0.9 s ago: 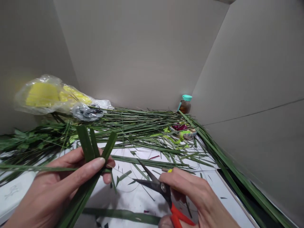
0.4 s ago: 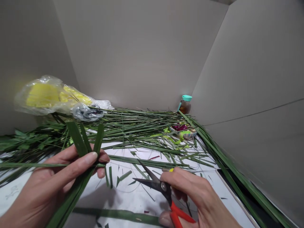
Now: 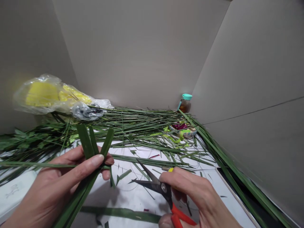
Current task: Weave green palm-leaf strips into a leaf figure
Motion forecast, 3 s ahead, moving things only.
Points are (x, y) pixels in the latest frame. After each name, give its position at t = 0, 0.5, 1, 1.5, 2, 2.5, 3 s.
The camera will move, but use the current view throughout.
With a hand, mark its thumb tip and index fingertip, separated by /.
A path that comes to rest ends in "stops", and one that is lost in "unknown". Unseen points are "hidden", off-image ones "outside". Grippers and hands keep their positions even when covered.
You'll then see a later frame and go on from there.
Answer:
woven green palm-leaf figure: (92, 174) (92, 173) (92, 173) (93, 173) (95, 184) (99, 203) (87, 206)
scissors with red and yellow handles: (167, 193) (167, 192) (168, 193) (171, 193) (158, 182) (159, 181) (159, 180)
left hand: (112, 157)/(107, 152) (111, 155)/(106, 153) (108, 153)/(103, 152) (112, 156)/(105, 153) (116, 161)/(115, 162) (120, 171)/(122, 178) (103, 181)/(112, 162)
right hand: (158, 207)/(156, 182) (161, 202)/(156, 185) (163, 206)/(162, 198) (169, 194)/(167, 201) (165, 183)/(158, 182) (129, 212)/(106, 224) unknown

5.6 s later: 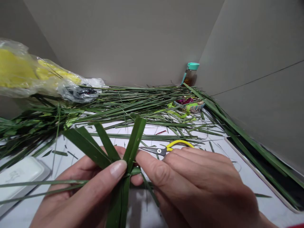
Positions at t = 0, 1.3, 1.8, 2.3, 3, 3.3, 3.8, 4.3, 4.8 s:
woven green palm-leaf figure: (122, 176) (126, 179) (127, 183) (128, 185) (127, 180) (126, 182) (129, 186) (125, 183) (131, 183)
thin pale leaf-rib pin: hidden hidden hidden (146, 171) (141, 167) (140, 168) (142, 171) (137, 168) (137, 165)
right hand: (153, 172)/(139, 157) (141, 173)/(133, 168) (153, 165)/(144, 176) (150, 177)/(150, 172) (150, 168)/(140, 175) (149, 164)/(141, 179) (151, 165)/(140, 179) (142, 164)/(145, 158) (150, 167)/(141, 173)

